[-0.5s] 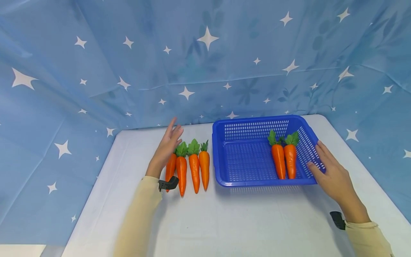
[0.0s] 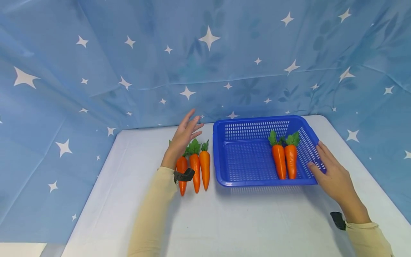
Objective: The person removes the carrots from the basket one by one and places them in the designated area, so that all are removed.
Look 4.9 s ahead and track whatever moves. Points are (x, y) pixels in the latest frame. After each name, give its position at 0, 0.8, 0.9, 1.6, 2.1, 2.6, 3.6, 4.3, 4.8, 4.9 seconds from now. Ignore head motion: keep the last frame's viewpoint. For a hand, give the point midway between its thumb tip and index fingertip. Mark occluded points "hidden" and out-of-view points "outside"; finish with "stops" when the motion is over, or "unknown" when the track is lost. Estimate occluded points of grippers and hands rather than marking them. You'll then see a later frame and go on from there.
left hand: (199, 113) (230, 107) (235, 107) (262, 114) (274, 119) (281, 126) (289, 142) (290, 148) stops

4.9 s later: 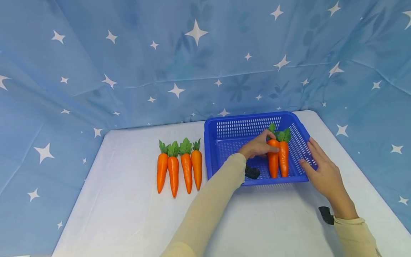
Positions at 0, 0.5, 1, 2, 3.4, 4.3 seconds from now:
orange toy carrot: (274, 154) (272, 153) (272, 151) (264, 146) (246, 140) (232, 138)
left hand: (281, 146) (281, 144) (282, 140) (274, 135) (254, 127) (239, 125)

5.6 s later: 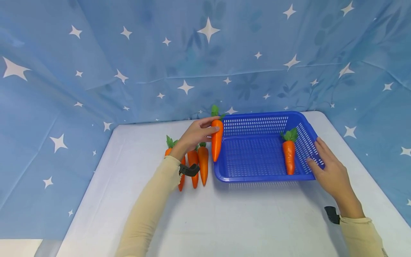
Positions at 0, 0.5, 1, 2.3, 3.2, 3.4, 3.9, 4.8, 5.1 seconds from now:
orange toy carrot: (217, 136) (206, 137) (196, 140) (167, 150) (158, 159) (158, 161) (159, 166) stops
left hand: (222, 123) (212, 124) (201, 127) (169, 136) (159, 149) (159, 151) (161, 156) (159, 152) (157, 148)

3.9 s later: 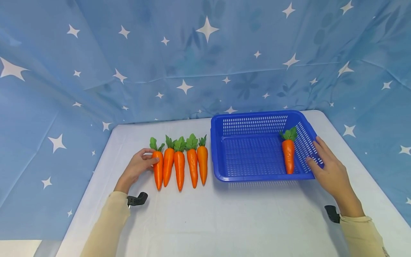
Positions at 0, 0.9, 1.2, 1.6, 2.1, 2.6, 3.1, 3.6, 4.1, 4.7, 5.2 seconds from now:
left hand: (160, 155) (158, 152) (156, 147) (153, 137) (167, 122) (193, 112) (217, 106) (234, 106) (247, 106) (262, 107) (272, 113)

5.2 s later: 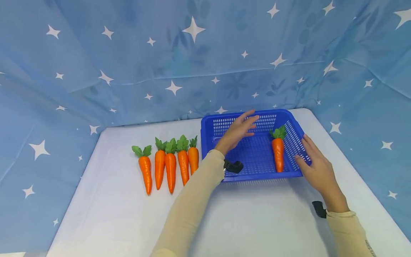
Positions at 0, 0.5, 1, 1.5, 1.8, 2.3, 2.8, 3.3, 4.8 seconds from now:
orange toy carrot: (278, 151) (278, 151) (278, 151) (278, 151) (278, 151) (280, 151) (283, 152) (284, 150) (264, 138)
left hand: (260, 113) (266, 118) (272, 125) (277, 133) (281, 134) (286, 137) (289, 140) (291, 141) (271, 127)

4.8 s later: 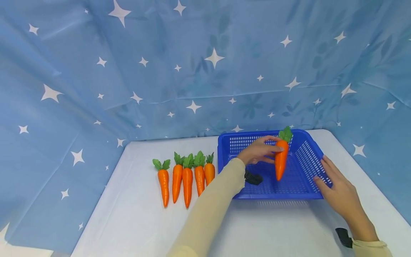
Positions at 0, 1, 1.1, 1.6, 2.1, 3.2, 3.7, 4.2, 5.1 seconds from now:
orange toy carrot: (281, 156) (256, 143) (253, 142) (235, 144) (224, 143) (192, 148) (172, 155) (156, 164) (145, 184)
left hand: (287, 146) (261, 132) (258, 132) (239, 132) (226, 132) (193, 137) (172, 144) (155, 154) (145, 174)

